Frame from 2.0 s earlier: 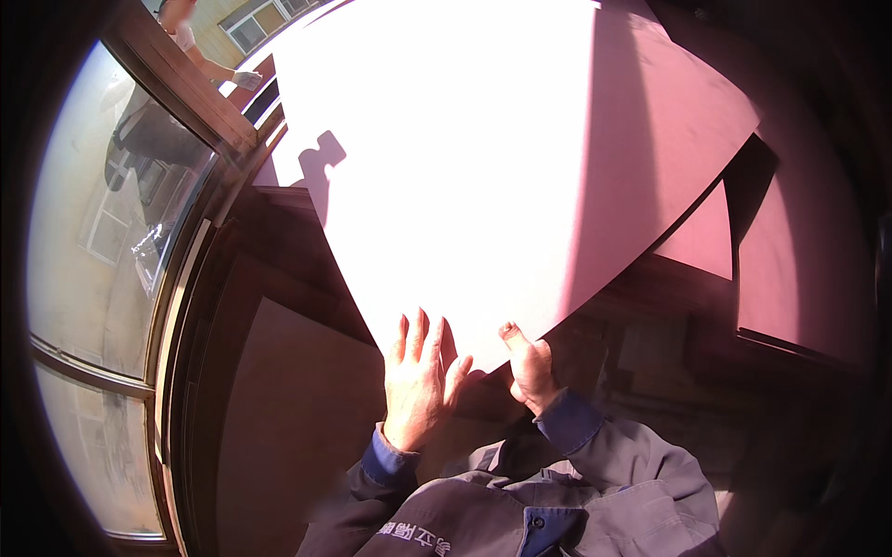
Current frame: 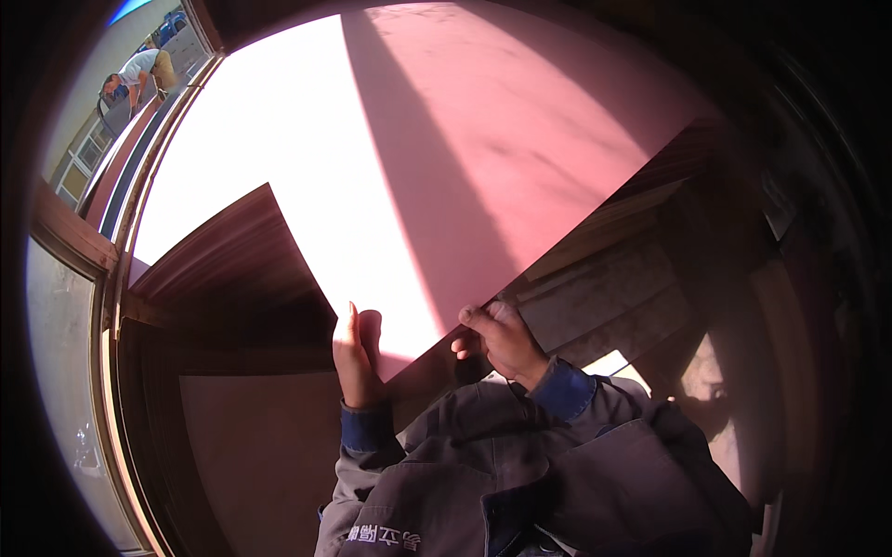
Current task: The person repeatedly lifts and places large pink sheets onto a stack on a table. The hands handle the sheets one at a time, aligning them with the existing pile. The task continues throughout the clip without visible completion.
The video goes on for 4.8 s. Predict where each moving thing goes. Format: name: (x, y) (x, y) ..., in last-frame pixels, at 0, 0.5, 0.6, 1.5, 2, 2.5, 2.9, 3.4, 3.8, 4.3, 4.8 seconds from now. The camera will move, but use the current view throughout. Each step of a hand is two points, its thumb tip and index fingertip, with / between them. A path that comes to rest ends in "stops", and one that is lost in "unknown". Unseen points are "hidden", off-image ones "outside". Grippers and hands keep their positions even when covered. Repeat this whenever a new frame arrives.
large pink sheet: (453, 118) (459, 125) (470, 110) (556, 73) (560, 74) (555, 63) (522, 68) (520, 65) (520, 65) (520, 65) hidden
large pink sheet: hidden hidden hidden hidden outside outside outside (242, 116) (325, 66) (536, 125) (561, 138)
left hand: (354, 311)/(365, 315) (326, 275)/(326, 265) (337, 247)/(345, 253) (543, 171)/(518, 158) (541, 165)/(503, 149) (524, 159)/(497, 145) (464, 143)/(455, 140) (216, 271)/(203, 279) (333, 284)/(333, 281) (342, 265)/(368, 243) (509, 311)/(509, 305)
right hand: (466, 309)/(459, 317) (453, 240)/(435, 259) (473, 223)/(456, 237) (605, 173)/(601, 180) (601, 167)/(595, 174) (586, 161)/(584, 175) (587, 161)/(590, 181) (542, 236)/(541, 248) (410, 244)/(402, 254) (667, 270)/(657, 270) (742, 355)/(730, 355)

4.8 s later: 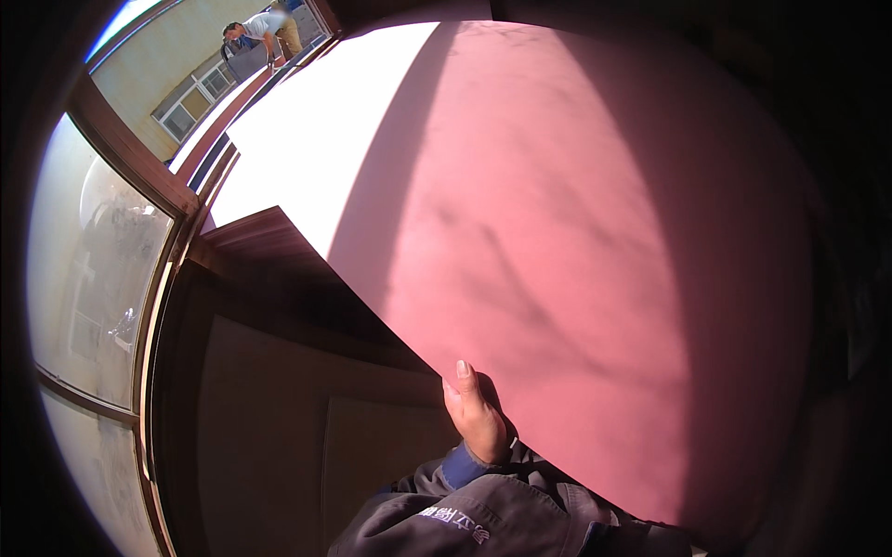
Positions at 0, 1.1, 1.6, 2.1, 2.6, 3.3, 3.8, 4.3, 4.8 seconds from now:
large pink sheet: (544, 195) (540, 81) (593, 86) (616, 77) (614, 63) (574, 67) (456, 62) stops
large pink sheet: hidden hidden (263, 86) (263, 86) (263, 86) (263, 86) (298, 125) (313, 113) (392, 108)
left hand: (459, 361)/(468, 355) (414, 252)/(417, 260) (539, 197)/(537, 213) (605, 239)/(578, 202) (592, 222)/(565, 195) (521, 196)/(514, 181) (270, 206)/(285, 221) (333, 205)/(341, 216) (390, 187)/(410, 200)
right hand: (744, 493)/(735, 486) (517, 341)/(504, 351) (619, 220)/(610, 228) (665, 250)/(657, 254) (632, 222)/(625, 233) (635, 217)/(631, 231) (504, 287)/(501, 298) (376, 217)/(379, 236) (491, 180)/(473, 194)

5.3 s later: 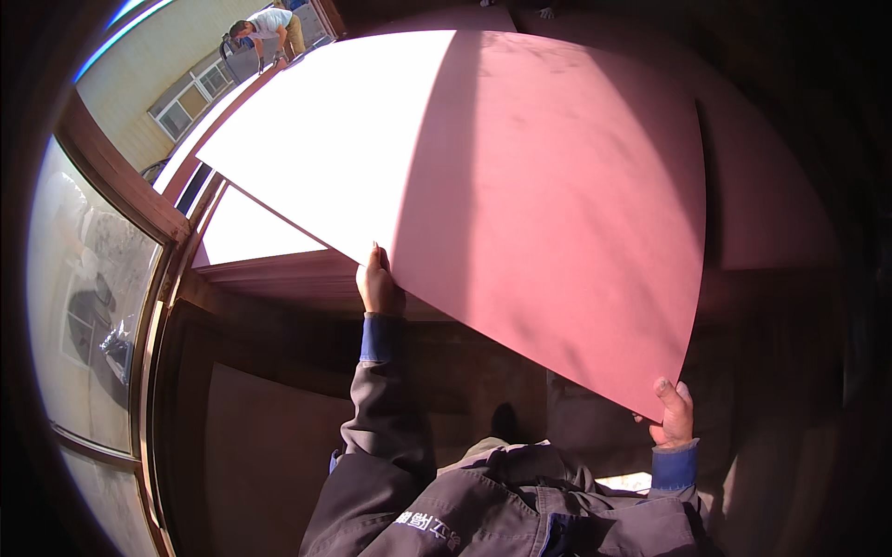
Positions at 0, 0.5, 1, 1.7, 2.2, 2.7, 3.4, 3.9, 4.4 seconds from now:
large pink sheet: (502, 160) (570, 252) (651, 246) (623, 188) (562, 161) (582, 161) (571, 153) (500, 166) (436, 158)
left hand: (367, 242)/(385, 251) (554, 442)/(559, 438) (590, 394)/(592, 383) (583, 249)/(590, 250) (563, 377)/(563, 384) (532, 322)/(539, 330) (528, 340)/(536, 340) (257, 277)/(262, 288) (316, 268)/(309, 290)
right hand: (663, 376)/(650, 376) (748, 514)/(741, 508) (736, 526)/(730, 516) (732, 493)/(718, 490) (657, 454)/(643, 447) (615, 360)/(604, 343) (693, 299)/(685, 292) (492, 335)/(483, 325) (735, 185)/(747, 193)

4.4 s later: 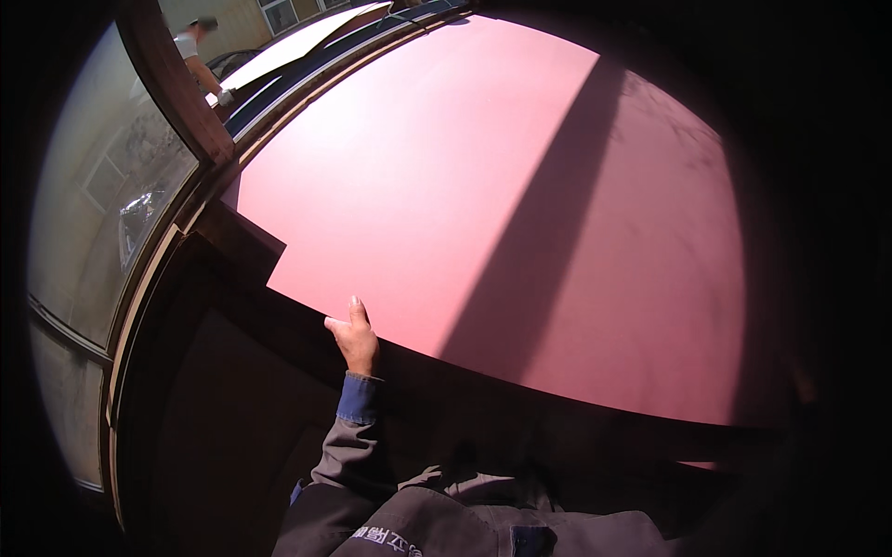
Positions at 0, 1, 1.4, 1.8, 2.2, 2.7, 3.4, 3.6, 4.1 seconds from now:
large pink sheet: (537, 216) (421, 157) (497, 177) (491, 168) (313, 73) (357, 120) (329, 151) (387, 160) (138, 281)
large pink sheet: (293, 49) (293, 49) (293, 49) (293, 49) (293, 49) (293, 49) (293, 49) (375, 83) (478, 153)
left hand: (349, 294)/(334, 304) (270, 222)/(266, 233) (261, 220)/(263, 235) (257, 211)/(246, 218) (305, 262)/(304, 253) (246, 243)/(256, 240) (268, 131)/(273, 147) (304, 142)/(305, 163) (444, 351)/(447, 357)
right hand: (793, 373)/(797, 383) (699, 373)/(710, 368) (683, 378)/(696, 372) (672, 367)/(681, 356) (666, 334)/(671, 328) (648, 347)/(653, 336) (680, 361)/(681, 355) (686, 358)/(689, 355) (676, 458)/(655, 423)

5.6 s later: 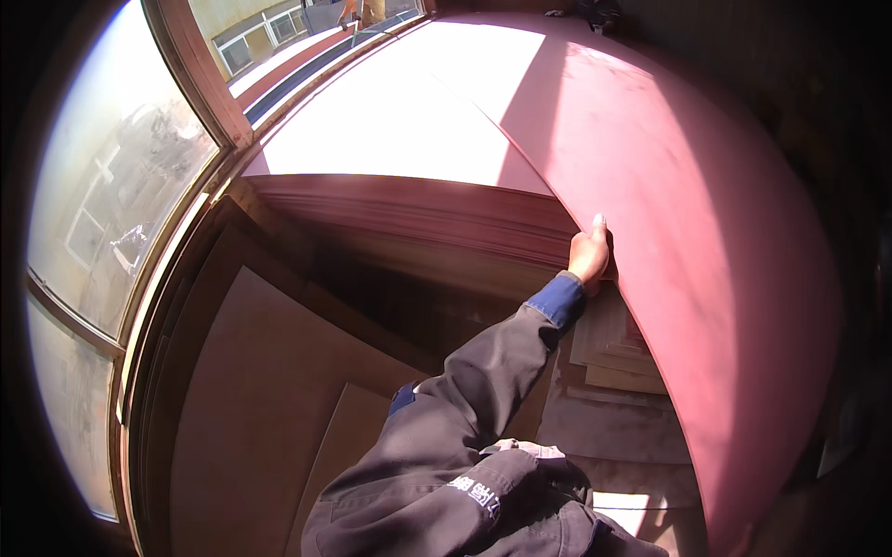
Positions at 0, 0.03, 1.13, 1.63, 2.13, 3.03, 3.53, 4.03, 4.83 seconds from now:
large pink sheet: (669, 195) (674, 199) (595, 186) (568, 135) (510, 121) (462, 123) (464, 151) (612, 181) (366, 108)
large pink sheet: hidden hidden hidden (369, 30) (369, 30) (369, 30) (369, 30) (452, 86) (480, 229)
left hand: (598, 221)/(605, 244) (599, 213)/(606, 240) (411, 242)/(412, 247) (312, 229)/(319, 242) (411, 193)/(400, 208) (337, 166)/(334, 170) (300, 118)/(295, 139) (374, 173)/(372, 180) (478, 371)/(483, 372)
right hand: (684, 491)/(678, 475) (684, 493)/(678, 476) (534, 326)/(524, 330) (786, 212)/(787, 216) (702, 208)/(693, 213) (654, 195)/(659, 193) (666, 205)/(672, 210) (671, 193)/(676, 203) (597, 397)/(602, 401)

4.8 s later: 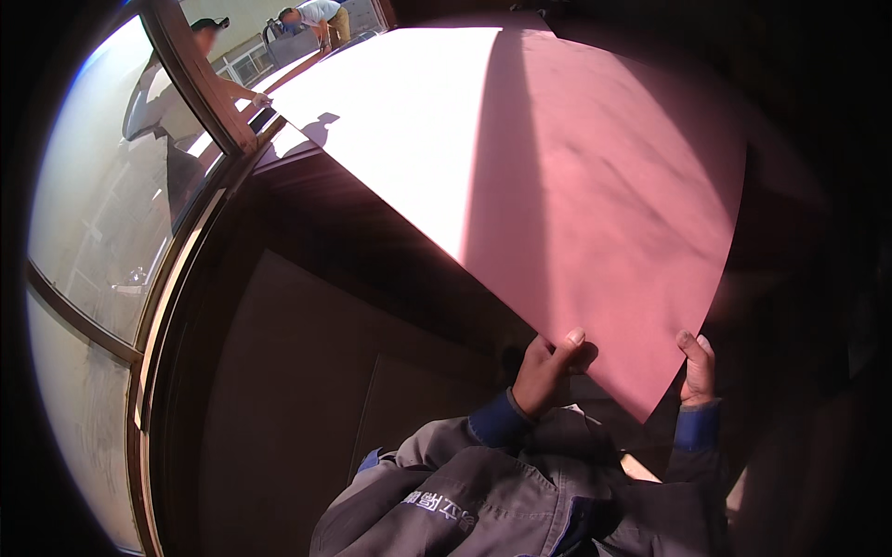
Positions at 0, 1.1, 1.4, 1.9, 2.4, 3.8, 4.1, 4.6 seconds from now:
large pink sheet: (544, 160) (617, 177) (587, 129) (558, 86) (559, 116) (441, 92) (440, 87) (450, 123)
left hand: (560, 319)/(562, 323) (458, 183)/(475, 194) (409, 253)/(433, 241) (461, 145)/(467, 152) (288, 172)/(294, 180) (364, 148)/(336, 163) (365, 148)/(341, 162) (289, 141)/(294, 151)
right hand: (679, 333)/(682, 339) (623, 405)/(614, 394) (463, 255)/(450, 265) (582, 165)/(574, 166) (752, 145)/(755, 149) (599, 123)/(613, 128) (592, 123)/(608, 126) (602, 126)/(609, 134)

